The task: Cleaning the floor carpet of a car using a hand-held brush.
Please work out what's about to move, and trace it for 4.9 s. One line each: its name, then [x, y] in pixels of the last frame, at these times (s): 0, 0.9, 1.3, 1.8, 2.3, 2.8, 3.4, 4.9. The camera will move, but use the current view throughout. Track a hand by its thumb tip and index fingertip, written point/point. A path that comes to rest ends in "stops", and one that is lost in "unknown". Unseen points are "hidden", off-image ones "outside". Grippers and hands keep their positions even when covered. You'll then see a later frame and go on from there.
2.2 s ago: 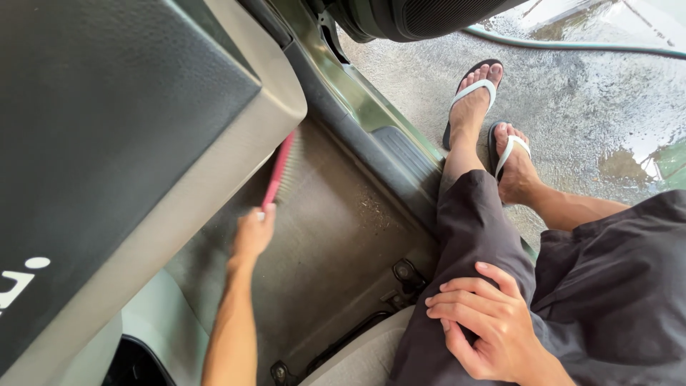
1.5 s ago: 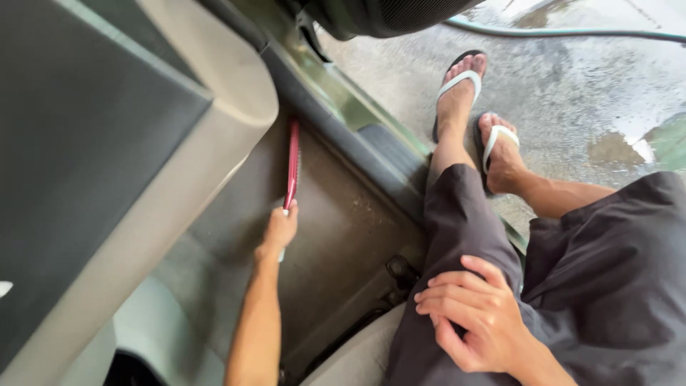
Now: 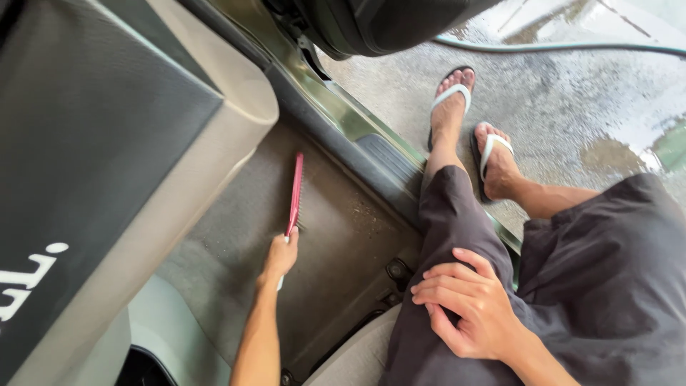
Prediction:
red hand brush with white handle: [295, 209] [249, 213] [272, 205] [289, 204] [307, 213] [308, 200] [301, 195] [263, 212]
left hand: [294, 228]/[294, 246] [260, 234]/[258, 251] [271, 234]/[264, 250] [279, 231]/[272, 247] [295, 239]/[288, 251] [305, 226]/[300, 240] [293, 217]/[288, 230] [267, 237]/[266, 264]

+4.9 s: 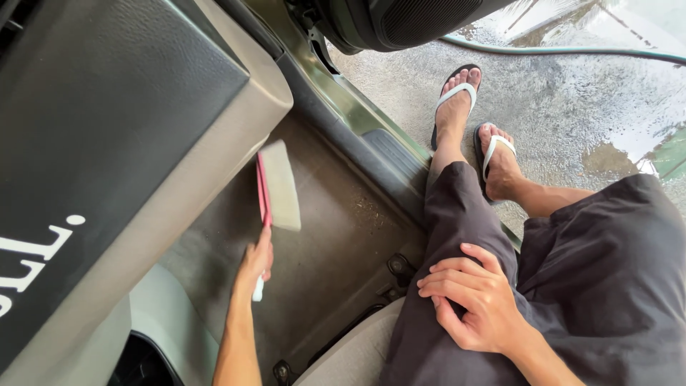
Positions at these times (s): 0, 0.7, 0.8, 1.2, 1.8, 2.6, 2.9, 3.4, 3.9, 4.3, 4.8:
red hand brush with white handle: [267, 204] [267, 199] [266, 189] [312, 233] [325, 208] [326, 240] [241, 274] [281, 285] [311, 274] [302, 283] [224, 270]
left hand: [269, 228]/[268, 255] [272, 225]/[271, 256] [270, 208]/[276, 235] [311, 258]/[308, 276] [323, 235]/[315, 244] [325, 269]/[320, 282] [258, 293]/[262, 315] [280, 311]/[282, 332] [316, 292]/[319, 321] [322, 308]/[336, 320] [293, 360]/[287, 352]
right hand: [438, 297]/[425, 292] [438, 298]/[425, 292] [438, 299]/[425, 293] [442, 299]/[427, 294] [444, 297]/[431, 292] [446, 297]/[431, 292] [445, 295]/[433, 293] [440, 291]/[429, 290] [438, 292]/[428, 292] [328, 349]/[344, 343] [243, 294]/[260, 294]

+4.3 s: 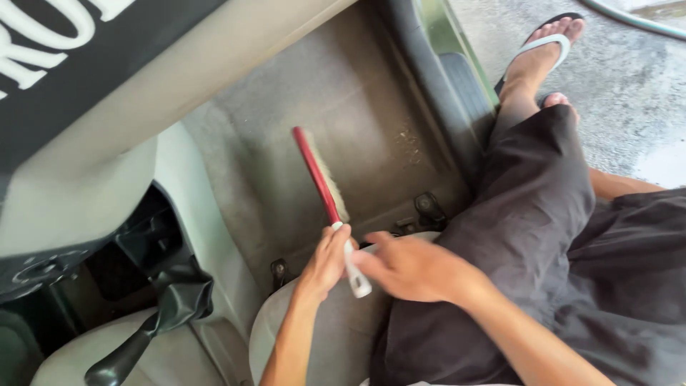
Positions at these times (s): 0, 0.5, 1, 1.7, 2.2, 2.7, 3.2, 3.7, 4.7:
red hand brush with white handle: [329, 198] [250, 164] [306, 139] [248, 147] [275, 165] [241, 148] [252, 156] [293, 153] [267, 192]
left hand: [344, 227]/[350, 243] [305, 265]/[300, 256] [309, 258]/[302, 257] [313, 259]/[304, 256] stops
right hand: [358, 259]/[367, 262] [264, 193]/[279, 199] [317, 171]/[332, 176] [270, 173]/[275, 158] [296, 203]/[299, 184] [250, 191]/[258, 160] [263, 202]/[271, 172] [292, 210]/[308, 181] [297, 223]/[299, 206]

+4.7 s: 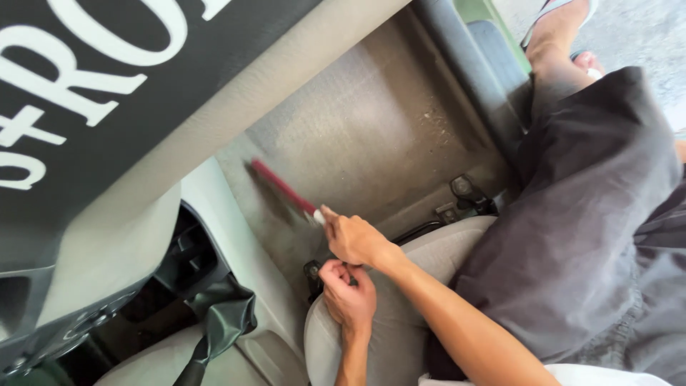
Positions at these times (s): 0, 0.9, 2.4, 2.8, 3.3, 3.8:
red hand brush with white handle: [292, 195] [363, 200] [448, 98] [453, 95] [446, 95] [492, 88]
left hand: [352, 262]/[340, 262] [350, 264]/[341, 264] [318, 230]/[319, 228] [352, 203]/[350, 198] [305, 197]/[294, 187] [407, 182]/[390, 152]
right hand: [329, 224]/[326, 206] [396, 211]/[412, 218] [530, 156]/[503, 139] [535, 146]/[503, 132] [530, 155]/[498, 138] [544, 149]/[533, 132]

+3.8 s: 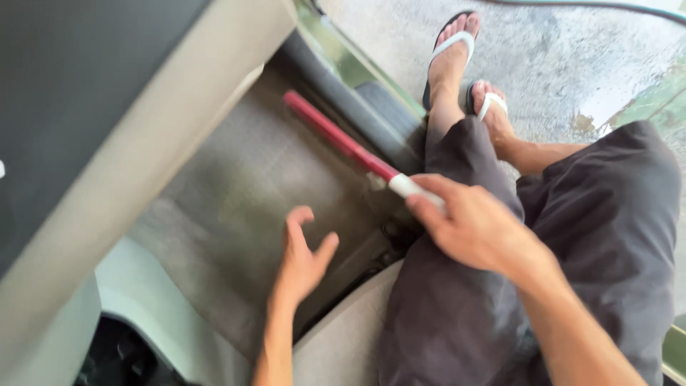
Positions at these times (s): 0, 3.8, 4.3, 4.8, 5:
red hand brush with white handle: [359, 153] outside outside [466, 13] [448, 52]
right hand: [410, 200]/[409, 181] [412, 42]/[422, 62] [565, 18]/[582, 11] [528, 65]/[539, 64] [514, 68]/[527, 69]

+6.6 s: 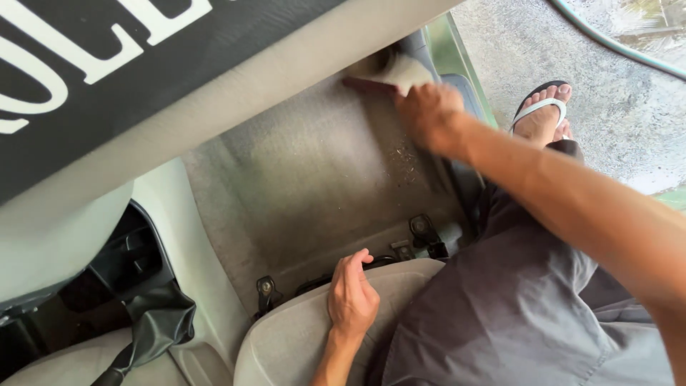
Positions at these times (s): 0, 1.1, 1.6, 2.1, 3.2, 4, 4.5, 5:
red hand brush with white handle: [384, 86] [404, 106] [368, 90] [307, 124] [379, 101] [398, 70] [422, 132] [438, 156]
left hand: [359, 266]/[363, 251] [366, 264]/[366, 251] [367, 264]/[367, 252] [366, 262]/[365, 248] [367, 260]/[367, 247] [367, 263]/[370, 252] [369, 262]/[372, 251] [341, 244]/[340, 221]
right hand: [415, 110]/[406, 90] [429, 128]/[428, 118] [396, 112]/[396, 98] [357, 136]/[329, 120] [396, 133]/[389, 97] [434, 104]/[413, 76] [461, 157]/[458, 143] [479, 181]/[468, 161]

